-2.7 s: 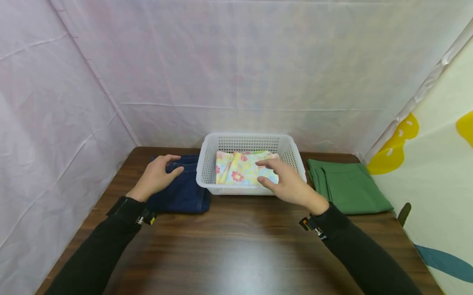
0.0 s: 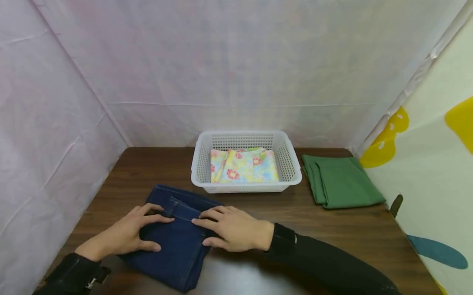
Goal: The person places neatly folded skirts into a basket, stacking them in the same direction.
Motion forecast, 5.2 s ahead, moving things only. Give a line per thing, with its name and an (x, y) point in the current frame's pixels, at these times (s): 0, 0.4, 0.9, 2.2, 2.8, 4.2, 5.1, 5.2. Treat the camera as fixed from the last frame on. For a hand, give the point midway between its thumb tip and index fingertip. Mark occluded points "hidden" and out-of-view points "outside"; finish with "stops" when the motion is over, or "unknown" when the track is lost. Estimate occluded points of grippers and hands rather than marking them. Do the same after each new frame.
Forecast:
folded blue denim skirt: (174, 234) (204, 234) (227, 232) (246, 232) (245, 232) (248, 233) (255, 222) (256, 219)
left hand: (167, 233) (192, 233) (215, 232) (225, 228) (205, 218) (223, 219) (225, 222) (227, 214)
right hand: (196, 231) (219, 225) (243, 219) (266, 211) (277, 212) (262, 212) (273, 198) (274, 195)

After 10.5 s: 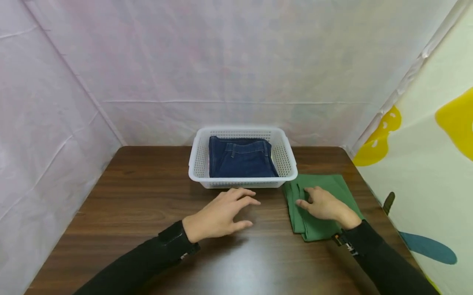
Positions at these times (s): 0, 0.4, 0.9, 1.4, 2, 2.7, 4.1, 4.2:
folded green skirt: (323, 206) (317, 220) (294, 229) (274, 228) (249, 225) (246, 225) (248, 225) (250, 221)
left hand: (254, 213) (275, 219) (271, 226) (249, 224) (227, 221) (210, 216) (226, 214) (226, 209)
right hand: (300, 195) (292, 207) (276, 211) (260, 211) (278, 201) (270, 209) (265, 203) (267, 197)

